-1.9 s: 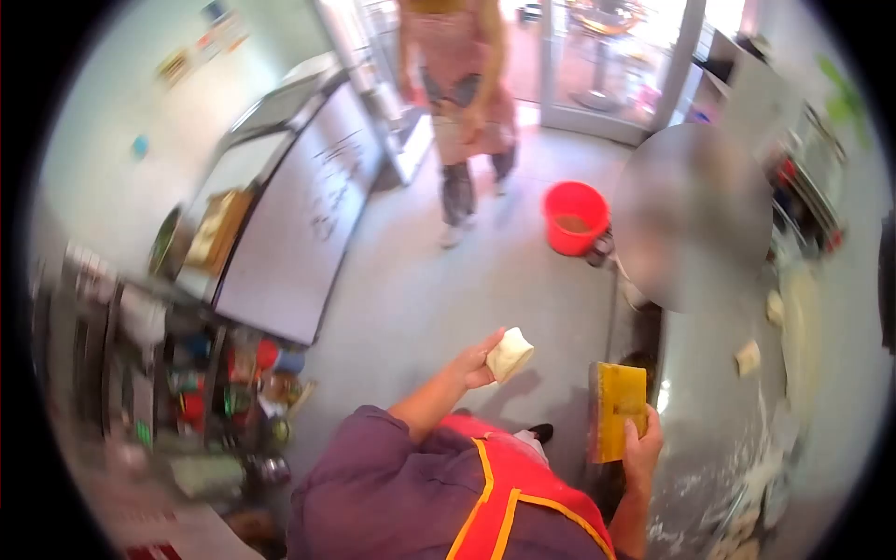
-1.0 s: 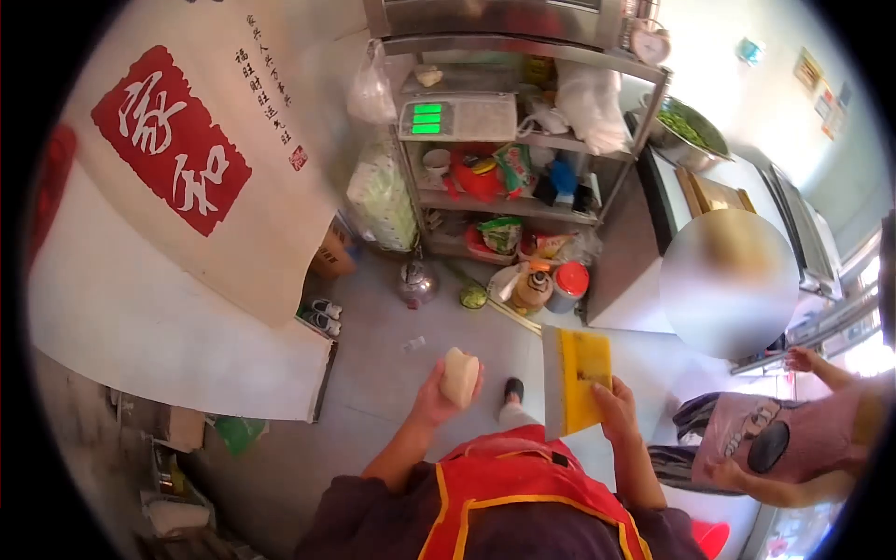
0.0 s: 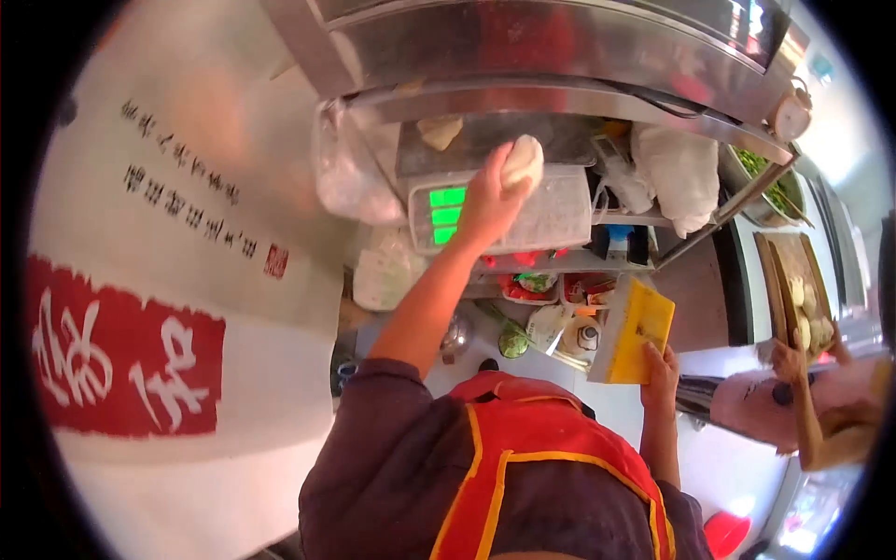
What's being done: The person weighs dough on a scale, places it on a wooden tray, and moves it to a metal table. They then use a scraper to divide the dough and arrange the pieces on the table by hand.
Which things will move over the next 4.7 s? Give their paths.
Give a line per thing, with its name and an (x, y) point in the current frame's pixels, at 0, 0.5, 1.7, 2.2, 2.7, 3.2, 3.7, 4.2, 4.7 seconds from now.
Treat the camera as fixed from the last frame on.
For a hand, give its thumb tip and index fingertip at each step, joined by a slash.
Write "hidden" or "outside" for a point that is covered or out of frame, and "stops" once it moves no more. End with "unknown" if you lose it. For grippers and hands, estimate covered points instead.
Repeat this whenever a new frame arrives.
yellow dough scraper: (633, 330) (627, 320) (626, 287) (618, 240) (534, 160) (500, 138) (515, 149) (549, 194) (611, 228)
dough piece: (522, 164) (505, 142) stops
small dough lump: (440, 132) hidden (412, 151) (449, 149) (478, 153) (480, 158) (425, 179) (476, 170) (446, 162)
left hand: (527, 182)/(514, 147) (480, 130)/(468, 105) (390, 123)/(416, 118) (447, 120)/(448, 118) (490, 145)/(476, 133) (490, 151)/(489, 134) (420, 158)/(428, 153) (481, 153)/(492, 143) (446, 140)/(467, 130)
right hand: (651, 345)/(646, 338) (645, 335)/(641, 329) (647, 301)/(644, 295) (637, 259)/(640, 252) (569, 195)/(561, 151) (542, 166)/(511, 117) (563, 174)/(528, 134) (571, 189)/(574, 157) (641, 229)/(649, 199)

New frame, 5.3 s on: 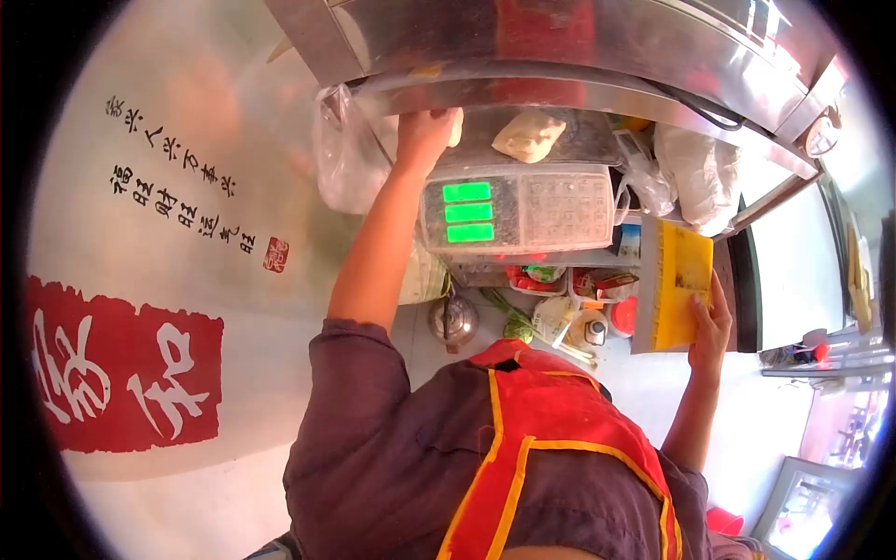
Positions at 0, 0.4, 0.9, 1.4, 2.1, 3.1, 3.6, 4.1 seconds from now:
yellow dough scraper: (673, 286) (673, 295) (661, 289) (614, 224) (521, 161) (666, 355) (655, 437) (663, 478)
small dough lump: (452, 127) (459, 130) (461, 130) (478, 165) (469, 197) (439, 124) hidden hidden
left hand: (452, 95)/(443, 87) (461, 117)/(441, 97) (474, 113)/(461, 102) (504, 152)/(489, 148) (491, 172)/(482, 171) (447, 104)/(434, 101) (538, 122)/(533, 101) (583, 183)/(591, 175)
right hand: (698, 292)/(704, 267) (698, 303)/(703, 280) (687, 295)/(697, 266) (647, 248)/(664, 199) (576, 206)/(545, 142) (674, 373)/(698, 340) (652, 451)/(678, 431) (661, 486)/(684, 472)

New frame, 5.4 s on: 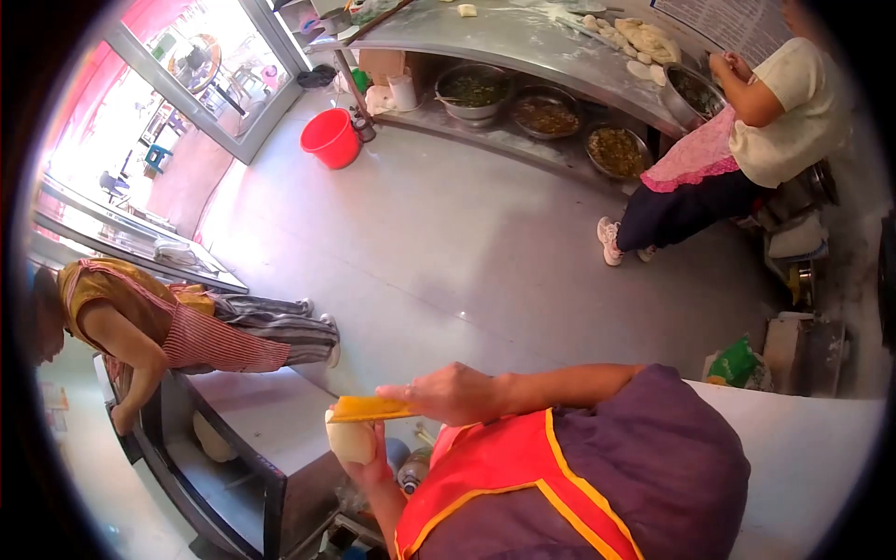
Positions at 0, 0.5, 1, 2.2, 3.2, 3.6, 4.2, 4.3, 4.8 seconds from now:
yellow dough scraper: (371, 409) (301, 412) (261, 384) (419, 78) (484, 17) (501, 27) (446, 174) (421, 208) (377, 388)
dough piece: (350, 437) (299, 424) (270, 435) (369, 120) (419, 15) (419, 15) hidden hidden hidden
dough piece: (466, 10) (466, 10) (466, 10) (466, 10) (466, 10) (472, 16) (549, 126) (557, 162) (565, 389)
left hand: (373, 427)/(343, 406) (278, 422)/(287, 400) (253, 430)/(253, 414) (354, 117)/(372, 112) (460, 12)/(461, 0) (476, 14)/(475, 13) (557, 115)/(559, 127) (566, 152)/(569, 164) (584, 389)/(565, 407)
right hand: (413, 411)/(382, 391) (329, 406)/(300, 392) (268, 381)/(250, 356) (437, 76)/(441, 61) (488, 16)/(500, 13) (497, 31)/(517, 27) (428, 176)/(449, 195) (400, 211)/(413, 234) (359, 376)/(357, 405)

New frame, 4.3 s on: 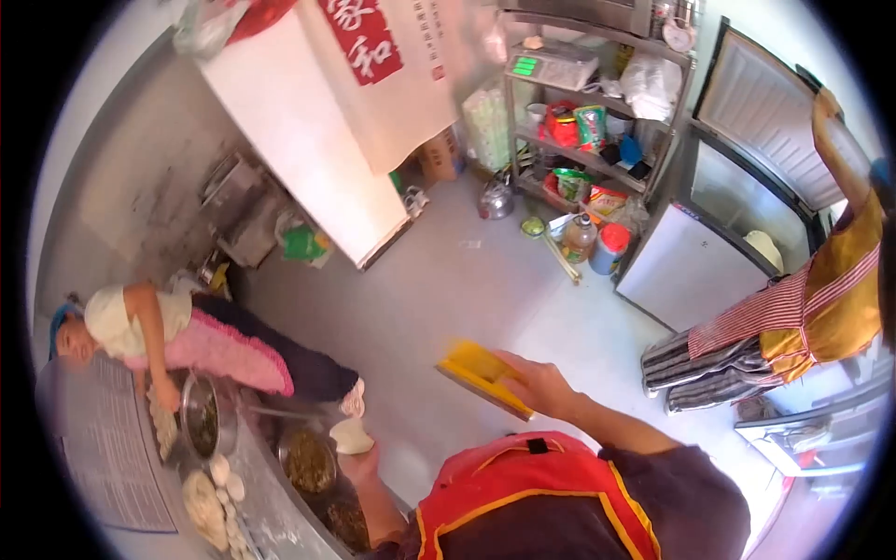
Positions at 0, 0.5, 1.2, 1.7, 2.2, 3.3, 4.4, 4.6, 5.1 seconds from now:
yellow dough scraper: (483, 378) (564, 253) (617, 249) (619, 225) (576, 218) (592, 195) (582, 63) (573, 50) (563, 31)
dough piece: (351, 435) (420, 235) (527, 107) (556, 47) (561, 53) stops
left hand: (337, 437)/(342, 425) (407, 227)/(424, 218) (518, 93)/(535, 96) (555, 40)/(556, 41) (551, 39)/(550, 35) (535, 33)/(533, 35) (539, 26)/(543, 28) (541, 32)/(543, 34) (557, 44)/(564, 40)
right hand: (506, 383)/(496, 351) (580, 264)/(582, 239) (626, 245)/(630, 239) (625, 225)/(636, 224) (580, 218)/(591, 223) (598, 194)/(609, 196) (587, 64)/(594, 57) (578, 53)/(583, 45) (568, 44)/(568, 31)

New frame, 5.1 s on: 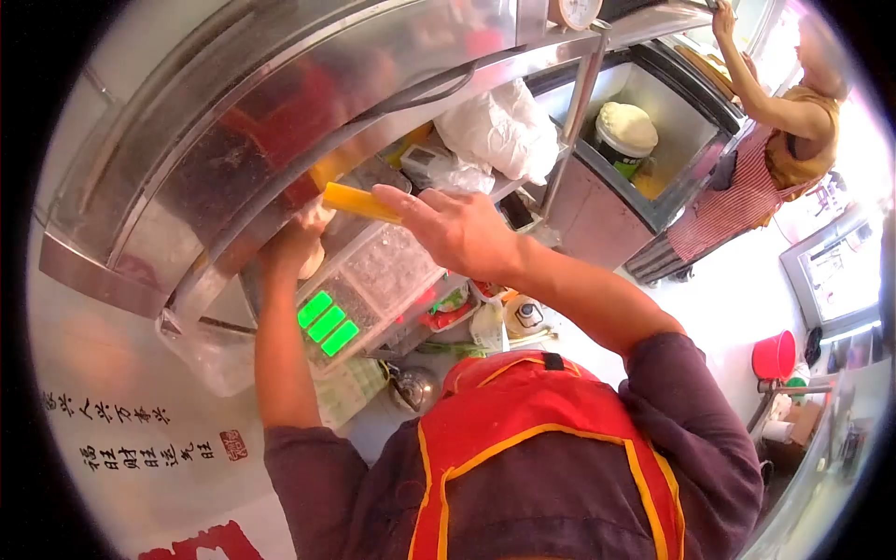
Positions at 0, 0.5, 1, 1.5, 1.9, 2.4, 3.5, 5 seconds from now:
yellow dough scraper: (361, 203) (294, 246) (274, 256) (269, 263) (314, 260) (489, 279) (393, 251) (498, 276)
small dough lump: (309, 258) (295, 276) (299, 276) (296, 280) (270, 321) (253, 311) (306, 289) (261, 289)
left hand: (326, 225)/(316, 194) (303, 235)/(281, 207) (302, 252)/(287, 226) (302, 264)/(295, 255) (261, 287)/(272, 287) (227, 285)/(233, 277) (309, 257)/(302, 256) (233, 270)/(236, 267)
right hand: (418, 225)/(385, 189) (365, 244)/(310, 230) (342, 263)/(288, 242) (297, 262)/(286, 252) (363, 249)/(317, 230) (518, 256)/(488, 227) (446, 248)/(407, 209) (527, 248)/(505, 225)

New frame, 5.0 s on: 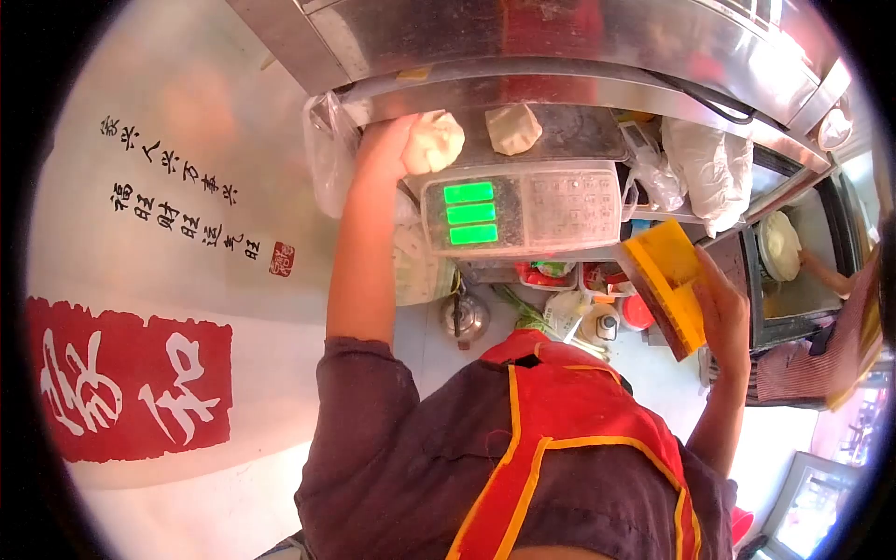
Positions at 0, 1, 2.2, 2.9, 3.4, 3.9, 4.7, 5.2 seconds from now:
yellow dough scraper: (664, 287) (700, 325) (693, 420) outside outside outside outside outside
dough piece: (512, 127) (512, 127) (561, 167) (716, 483) outside outside outside outside
small dough lump: (433, 141) hidden (508, 119) hidden hidden hidden hidden hidden
left hand: (416, 107)/(418, 107) (462, 100)/(445, 94) (556, 138)/(591, 150) (732, 483)/(729, 494) outside outside outside outside
right hand: (700, 284)/(699, 253) (717, 335)/(723, 305) (707, 435)/(720, 413) outside outside outside outside outside

